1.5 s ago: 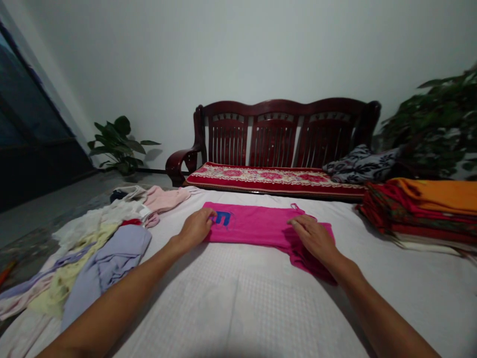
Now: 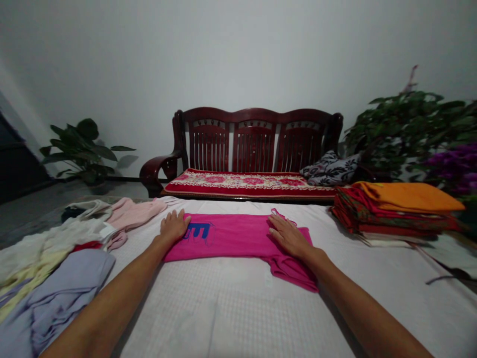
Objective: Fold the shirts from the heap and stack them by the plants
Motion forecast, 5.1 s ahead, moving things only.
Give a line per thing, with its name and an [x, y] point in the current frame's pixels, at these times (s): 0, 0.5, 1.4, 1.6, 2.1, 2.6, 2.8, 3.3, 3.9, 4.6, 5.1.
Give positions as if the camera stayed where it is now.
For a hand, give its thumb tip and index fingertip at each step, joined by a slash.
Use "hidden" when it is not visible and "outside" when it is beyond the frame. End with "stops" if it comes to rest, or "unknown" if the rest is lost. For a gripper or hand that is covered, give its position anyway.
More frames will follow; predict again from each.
bright pink shirt with blue print: [240, 236] [240, 236] [240, 236] [240, 236] [243, 236] [255, 223] [250, 254] [247, 250] [243, 246] [245, 244] [249, 243]
left hand: [189, 217]/[182, 210] [203, 235]/[200, 222] [196, 251]/[196, 234] [178, 258]/[183, 244] [171, 252]/[177, 250] [170, 187]/[169, 183] [191, 208]/[189, 213] [194, 215]/[193, 222] [195, 217]/[195, 213] [235, 246]/[230, 230] [206, 245]/[205, 234]
right hand: [269, 230]/[266, 219] [267, 252]/[262, 237] [271, 248]/[266, 238] [284, 257]/[280, 251] [313, 272]/[299, 266] [342, 190]/[336, 185] [316, 202]/[316, 210] [300, 211]/[297, 213] [290, 206]/[291, 207] [248, 243]/[251, 228] [313, 233]/[305, 229]

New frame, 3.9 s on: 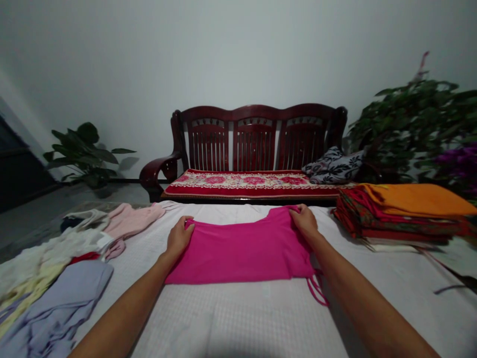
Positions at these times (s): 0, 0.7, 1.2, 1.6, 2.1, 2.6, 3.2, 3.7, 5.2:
left hand: [193, 223]/[192, 218] [233, 253]/[228, 236] [204, 252]/[203, 241] [197, 280]/[203, 275] [216, 276]/[222, 273] [308, 268]/[307, 267] [308, 277]/[314, 274] [236, 240]/[234, 227] [265, 221]/[266, 221]
right hand: [290, 210]/[291, 210] [246, 250]/[249, 234] [312, 240]/[305, 235] [311, 240]/[320, 250] [314, 233]/[312, 235] [312, 234]/[310, 231] [314, 229]/[312, 224] [277, 248]/[281, 232] [304, 220]/[303, 221]

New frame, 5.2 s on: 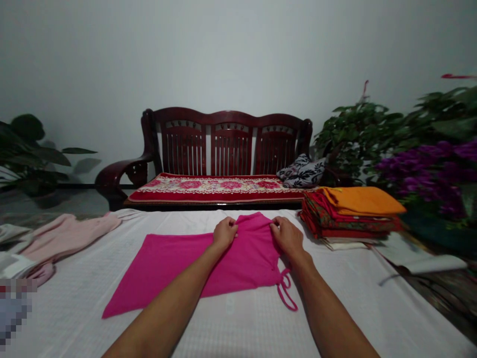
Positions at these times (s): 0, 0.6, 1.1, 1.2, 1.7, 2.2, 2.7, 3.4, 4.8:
bright pink shirt with blue print: [212, 265] [212, 265] [210, 267] [210, 266] [211, 266] [211, 266] [204, 258] [208, 262] [207, 266]
left hand: [235, 227]/[237, 227] [237, 229]/[236, 225] [237, 232]/[234, 231] [235, 234]/[233, 233] [237, 233]/[238, 228] [233, 235]/[238, 233] [241, 237]/[244, 238] [245, 227]/[241, 228] [235, 242]/[239, 240]
right hand: [272, 224]/[272, 225] [274, 236]/[272, 235] [279, 236]/[274, 237] [280, 238]/[275, 239] [277, 234]/[269, 231] [274, 248]/[268, 248] [263, 243]/[262, 246] [268, 227]/[273, 221] [272, 250]/[266, 249]

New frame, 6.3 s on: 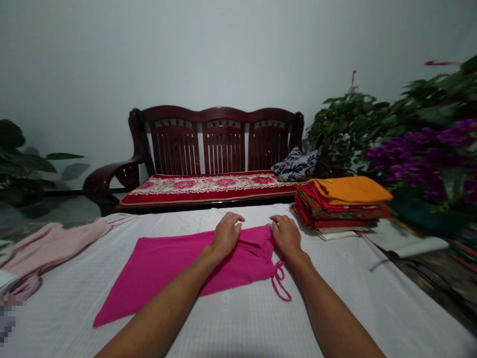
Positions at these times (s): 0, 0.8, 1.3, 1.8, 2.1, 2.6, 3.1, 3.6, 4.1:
left hand: [238, 224]/[244, 222] [212, 241]/[209, 225] [151, 244]/[147, 231] [166, 268]/[162, 249] [142, 273]/[138, 255] [144, 273]/[153, 253] [153, 261]/[153, 244] [223, 252]/[222, 232] [242, 262]/[237, 239]
right hand: [275, 222]/[270, 219] [248, 237]/[249, 225] [249, 234]/[250, 224] [206, 272]/[209, 250] [213, 270]/[216, 249] [216, 267]/[216, 249] [219, 270]/[215, 257] [280, 230]/[287, 233] [266, 223]/[271, 229]

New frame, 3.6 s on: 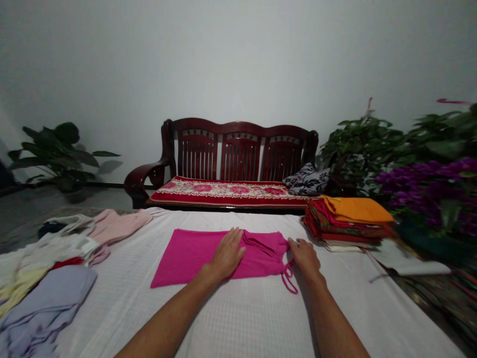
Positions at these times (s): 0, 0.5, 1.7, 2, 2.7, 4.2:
bright pink shirt with blue print: [220, 254] [221, 255] [205, 253] stops
left hand: [244, 248]/[242, 232] [257, 259]/[253, 240] [236, 235]/[234, 237] [229, 236]/[221, 229] [228, 235]/[236, 228] [245, 264]/[246, 265]
right hand: [291, 237]/[296, 241] [279, 229]/[284, 235] [253, 262]/[245, 256] [259, 256]/[249, 253] [245, 240]/[248, 228] [264, 273]/[255, 258]

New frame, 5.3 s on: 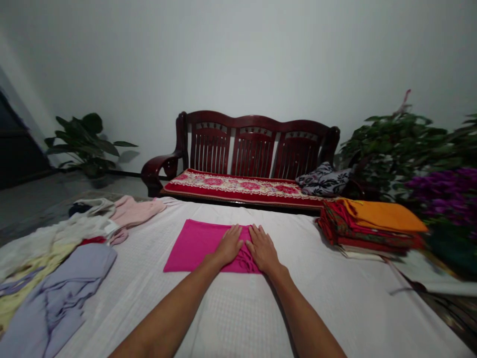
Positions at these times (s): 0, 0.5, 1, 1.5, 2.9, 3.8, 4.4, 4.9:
bright pink shirt with blue print: [213, 246] [213, 246] [216, 246] [225, 247] [232, 250] stops
left hand: [241, 240]/[243, 228] [177, 233]/[173, 230] [185, 234]/[183, 234] [210, 231]/[209, 221] [220, 225]/[218, 227] [216, 221]/[217, 216] [211, 227]/[208, 215] [215, 244]/[211, 239]
right hand: [247, 241]/[249, 228] [241, 239]/[244, 226] [233, 245]/[232, 235] [234, 245]/[232, 235] [240, 247]/[234, 241] [213, 272]/[216, 270] [225, 253]/[222, 254] [234, 249]/[233, 234]

